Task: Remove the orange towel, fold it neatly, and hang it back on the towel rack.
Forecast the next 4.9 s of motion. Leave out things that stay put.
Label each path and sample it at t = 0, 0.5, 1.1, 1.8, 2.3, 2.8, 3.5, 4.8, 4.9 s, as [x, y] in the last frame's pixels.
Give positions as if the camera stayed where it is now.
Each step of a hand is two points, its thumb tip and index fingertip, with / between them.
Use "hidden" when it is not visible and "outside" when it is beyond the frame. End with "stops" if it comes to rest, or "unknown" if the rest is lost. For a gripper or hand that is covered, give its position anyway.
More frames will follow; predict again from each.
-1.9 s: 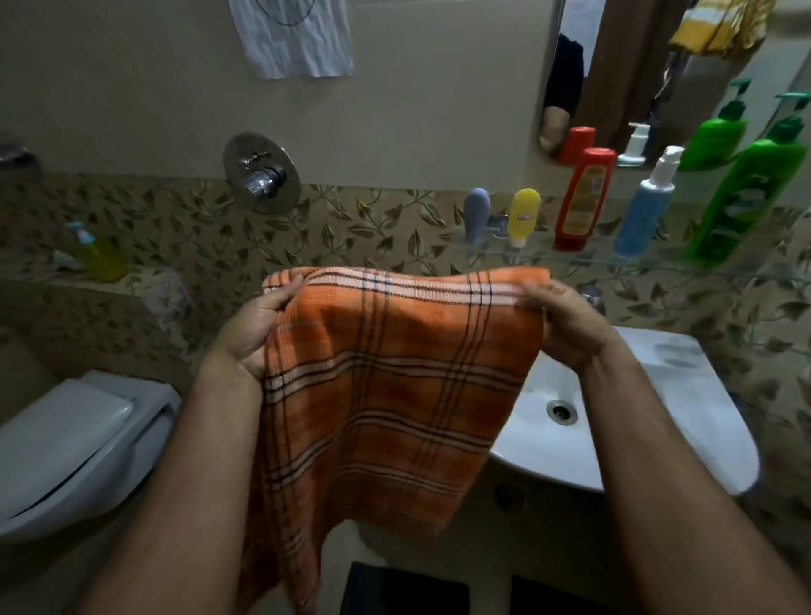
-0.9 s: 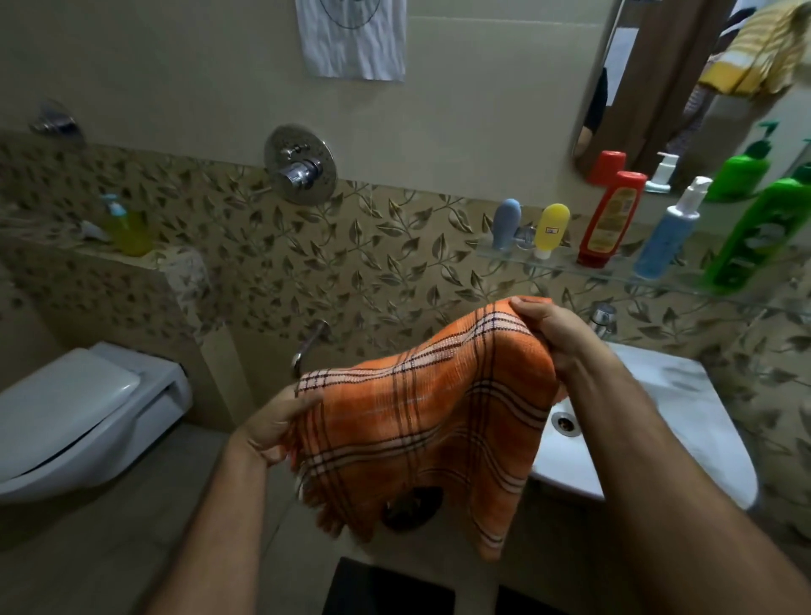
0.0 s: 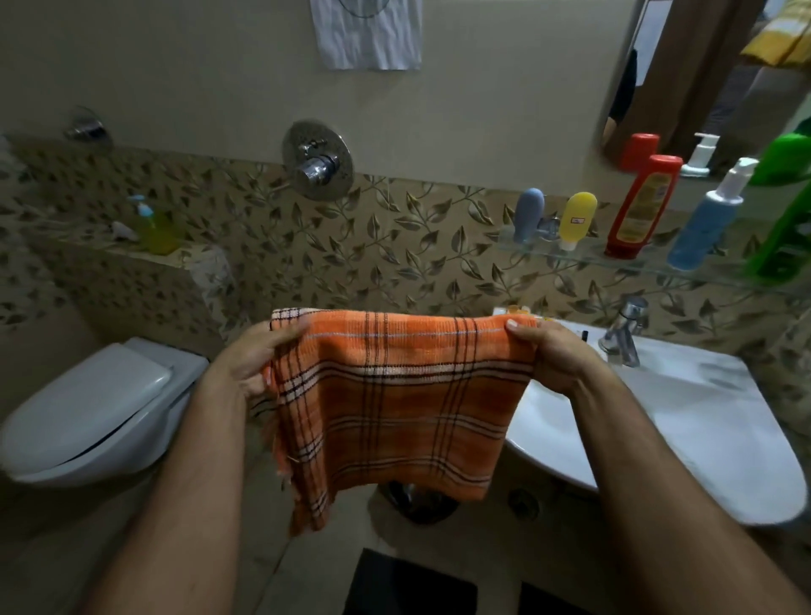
orange plaid towel: [395, 399] [413, 385] [399, 386] [402, 388] [396, 378] [436, 335] [405, 356] [419, 369] [412, 373]
left hand: [322, 326]/[324, 331] [311, 329]/[257, 307] [303, 328]/[271, 278] [304, 316]/[270, 281] [282, 296]/[285, 288] [288, 225]/[294, 221] [317, 246]/[337, 264] [314, 324]/[310, 323] [316, 318]/[301, 313]
right hand: [503, 327]/[493, 327] [504, 297]/[492, 299] [500, 322]/[503, 306] [513, 303]/[507, 290] [519, 307]/[524, 308] [586, 196]/[568, 196] [504, 362]/[483, 337] [528, 291]/[511, 310] [508, 330]/[500, 337]

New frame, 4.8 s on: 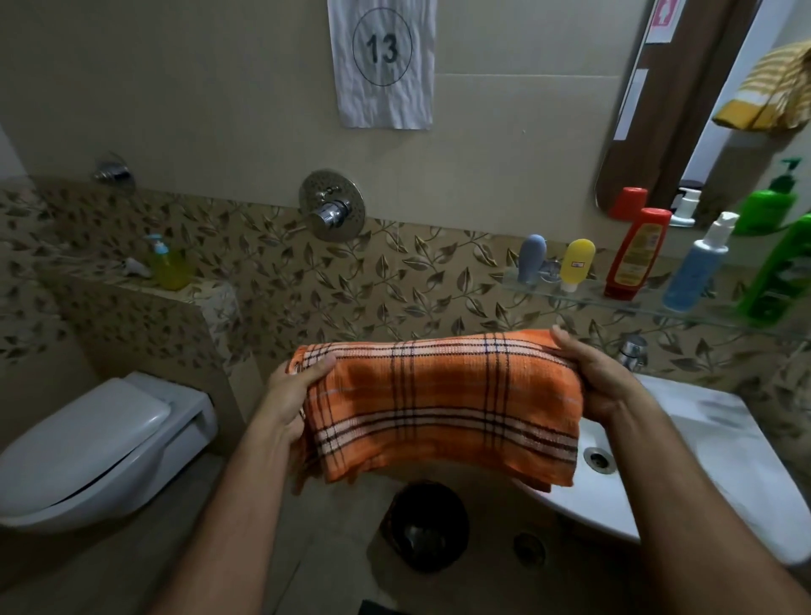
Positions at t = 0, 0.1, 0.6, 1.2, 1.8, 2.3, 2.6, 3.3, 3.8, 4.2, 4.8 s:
orange plaid towel: [437, 406] [429, 410] [425, 402] [440, 389] [472, 411] [457, 461] [459, 453] [463, 393] [467, 380] [513, 365] [622, 328]
left hand: [337, 362]/[330, 360] [339, 356]/[321, 350] [328, 377]/[301, 323] [347, 379]/[327, 364] [510, 425]/[463, 350] [442, 372]/[444, 372] [451, 355]/[462, 374] [417, 304]/[434, 328] [461, 283]/[476, 295] [534, 251]/[527, 266] [603, 209]/[632, 221]
right hand: [540, 331]/[523, 348] [522, 368]/[512, 374] [522, 375]/[518, 339] [486, 317]/[489, 306] [483, 330]/[494, 325] [430, 358]/[445, 358] [455, 338]/[456, 345] [493, 290]/[485, 298] [476, 274]/[470, 288] [576, 211]/[506, 245] [693, 267]/[737, 244]

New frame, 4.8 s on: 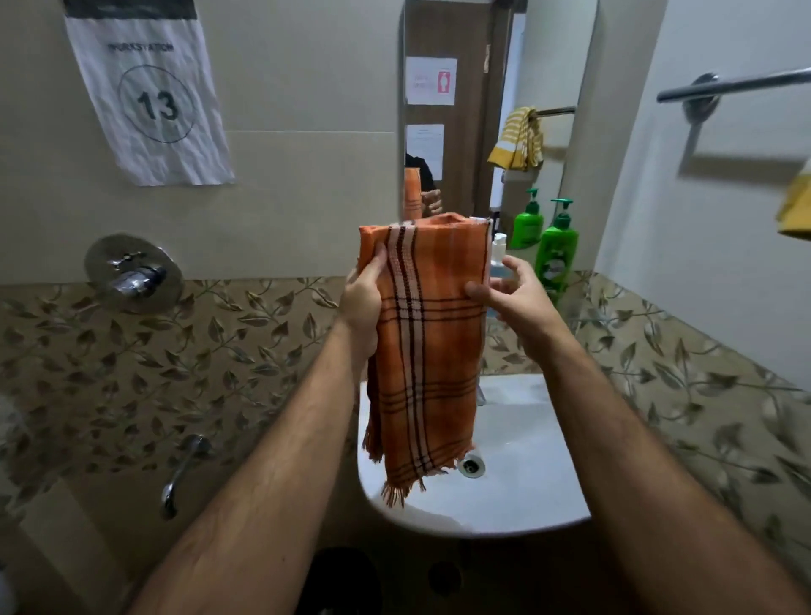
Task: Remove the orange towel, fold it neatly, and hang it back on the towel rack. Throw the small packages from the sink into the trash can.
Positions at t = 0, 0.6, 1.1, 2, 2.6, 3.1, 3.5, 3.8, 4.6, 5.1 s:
orange plaid towel: [424, 349] [476, 303] [568, 201] [715, 103] [700, 131] [684, 147] [689, 145] [671, 138] [693, 146] [694, 145]
left hand: [378, 247]/[409, 254] [471, 247]/[480, 249] [564, 135]/[573, 130] [728, 30]/[724, 31] [729, 41]/[729, 50] [725, 36]/[747, 73] [703, 77]/[688, 77] [680, 85]/[700, 101] [681, 144]/[686, 141] [623, 237]/[626, 249]
right hand: [458, 286]/[493, 260] [509, 213]/[516, 206] [613, 144]/[619, 129] [810, 13]/outside [752, 18]/[790, 47] [686, 82]/[746, 122] [694, 106]/[747, 84] [693, 126]/[753, 77] [704, 159]/[746, 148] [672, 239]/[675, 253]

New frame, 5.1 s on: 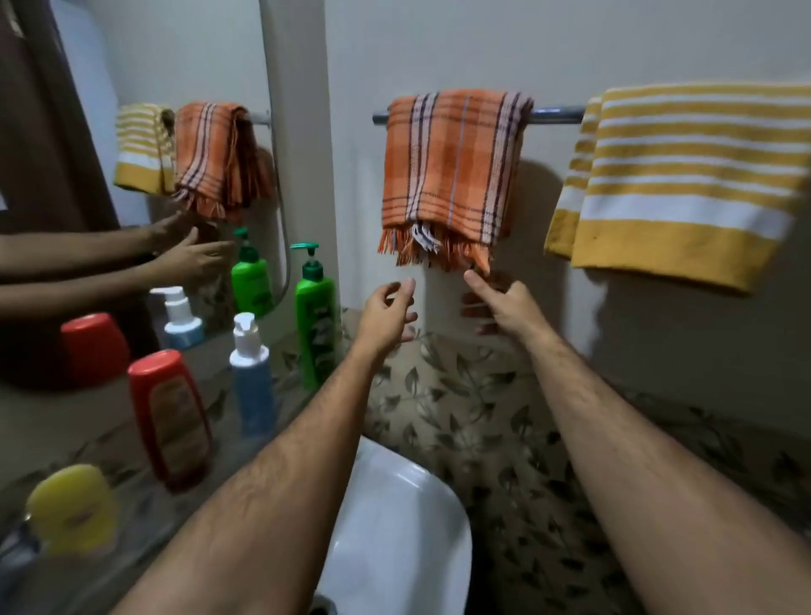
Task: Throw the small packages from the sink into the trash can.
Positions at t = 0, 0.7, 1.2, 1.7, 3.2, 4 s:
left hand: [409, 280]/[403, 288] [317, 608]/[278, 593] outside outside outside outside
right hand: [463, 276]/[466, 288] [352, 614]/[353, 544] outside/[248, 592] [212, 599]/[241, 588] outside outside

